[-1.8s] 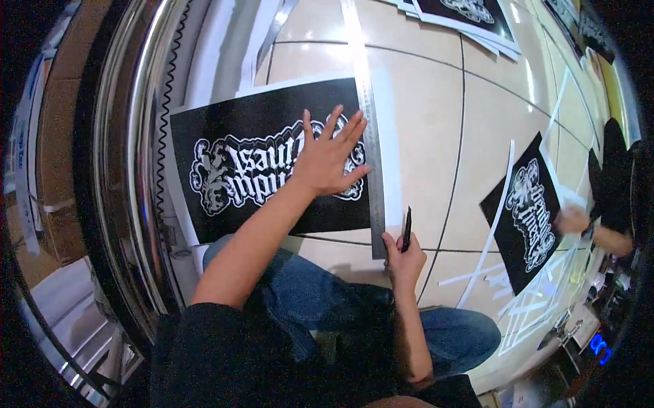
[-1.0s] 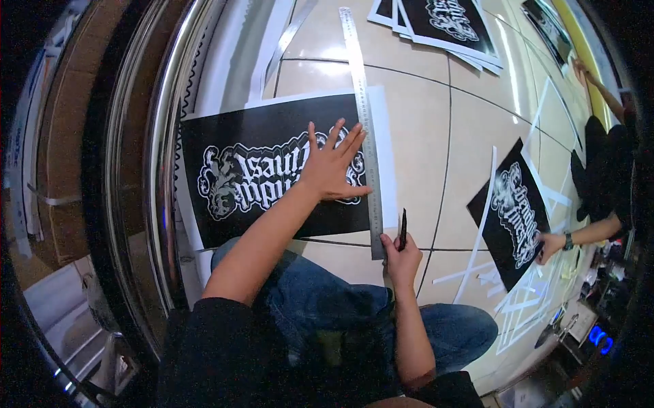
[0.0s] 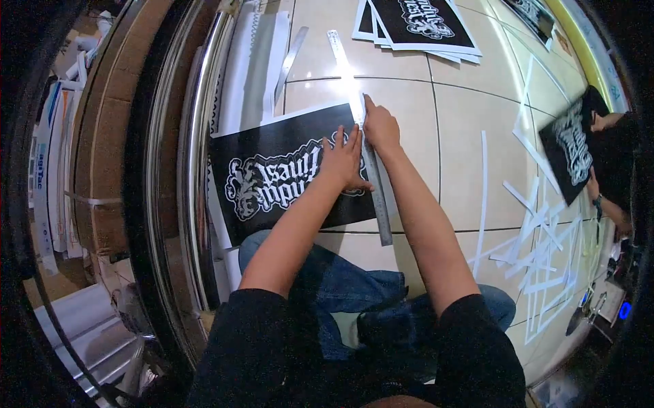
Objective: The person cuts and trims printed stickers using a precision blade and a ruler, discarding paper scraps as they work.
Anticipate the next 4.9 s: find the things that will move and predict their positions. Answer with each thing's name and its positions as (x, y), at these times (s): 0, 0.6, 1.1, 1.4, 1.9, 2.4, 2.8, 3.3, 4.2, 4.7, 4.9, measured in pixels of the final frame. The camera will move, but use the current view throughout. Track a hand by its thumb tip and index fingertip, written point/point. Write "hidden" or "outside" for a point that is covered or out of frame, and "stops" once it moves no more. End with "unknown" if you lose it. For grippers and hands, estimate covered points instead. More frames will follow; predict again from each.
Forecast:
black printed sticker sheet: (291, 176) (291, 176) (291, 176) (291, 176) (291, 176) (291, 176) (291, 176) (294, 174) (338, 164) (337, 159) (336, 157)
long steel ruler: (364, 137) (364, 137) (364, 137) (364, 137) (364, 137) (364, 137) (364, 137) (364, 137) (396, 141) (406, 155) (401, 153)
black precision knife: (366, 102) (360, 104) (362, 114) (367, 130) (379, 177) (391, 234) (410, 172) (504, 227) (435, 230) (427, 241) (426, 239)
wide white paper strip: hidden hidden hidden hidden hidden (388, 171) (382, 152) (489, 211) (489, 229) stops
right hand: (368, 119)/(368, 95) (358, 122)/(363, 98) (359, 128)/(365, 107) (366, 144)/(369, 123) (380, 200)/(382, 173) (392, 258)/(393, 232) (389, 187)/(416, 164) (473, 227)/(504, 217) (423, 240)/(432, 232) (418, 247)/(423, 240) (415, 246)/(419, 239)

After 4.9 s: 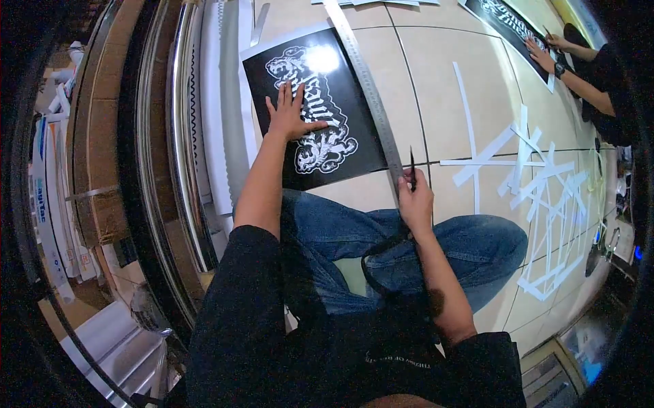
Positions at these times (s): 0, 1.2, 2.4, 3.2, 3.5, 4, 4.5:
long steel ruler: (371, 92) (363, 111) (366, 112) (367, 116) (367, 117) (368, 117) (359, 99)
black precision knife: (413, 170) (399, 167) (400, 162) stops
left hand: (326, 128)/(299, 84) (361, 118)/(350, 80) (363, 114)/(351, 80) unknown
right hand: (402, 179)/(406, 172) (387, 170)/(398, 175) (384, 168)/(398, 173) (386, 166)/(399, 173) stops

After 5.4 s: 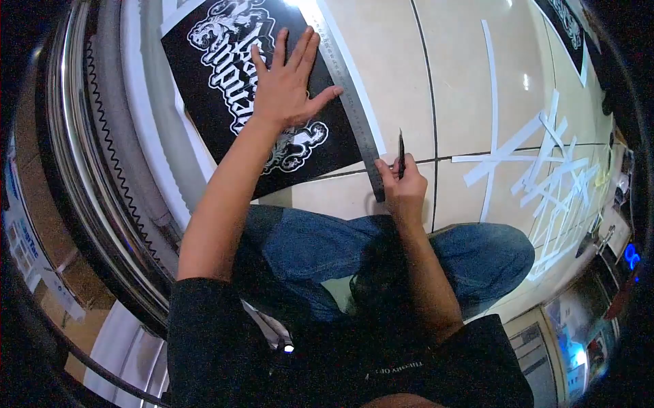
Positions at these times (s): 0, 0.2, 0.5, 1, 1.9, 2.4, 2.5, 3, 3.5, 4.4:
long steel ruler: (342, 82) (341, 81) (340, 74) (337, 66) (329, 57) stops
black precision knife: (402, 156) (401, 156) (400, 155) (399, 154) (347, 35) (320, 11) (318, 10) (323, 17) (351, 77) (412, 158)
right hand: (378, 160)/(395, 173) (377, 161)/(394, 173) (377, 161)/(395, 172) (378, 162)/(394, 172) (356, 59)/(356, 33) (317, 32)/(326, 4) (316, 31)/(326, 3) (321, 40)/(329, 10) (358, 108)/(358, 72) (388, 179)/(420, 147)

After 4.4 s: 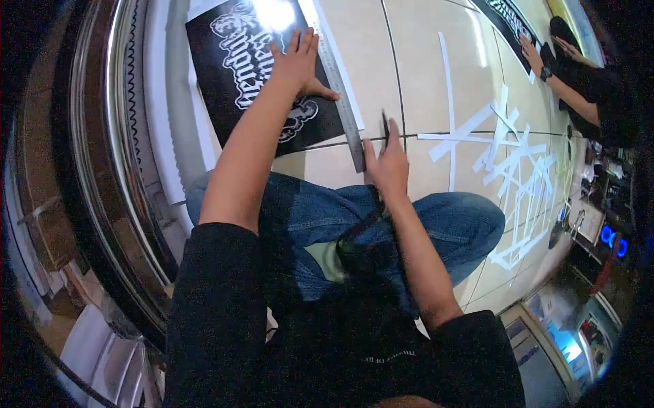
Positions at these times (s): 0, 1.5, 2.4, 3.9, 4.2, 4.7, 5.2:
black printed sticker sheet: (264, 73) (266, 93) stops
long steel ruler: (330, 66) (328, 44) (326, 35) (325, 32) stops
black precision knife: (385, 128) (414, 112) (372, 74) stops
left hand: (333, 101)/(313, 36) (330, 74)/(321, 20) (331, 57)/(317, 13) (328, 53)/(315, 1) stops
right hand: (366, 145)/(391, 119) (406, 129)/(419, 103) (344, 91)/(373, 66) stops

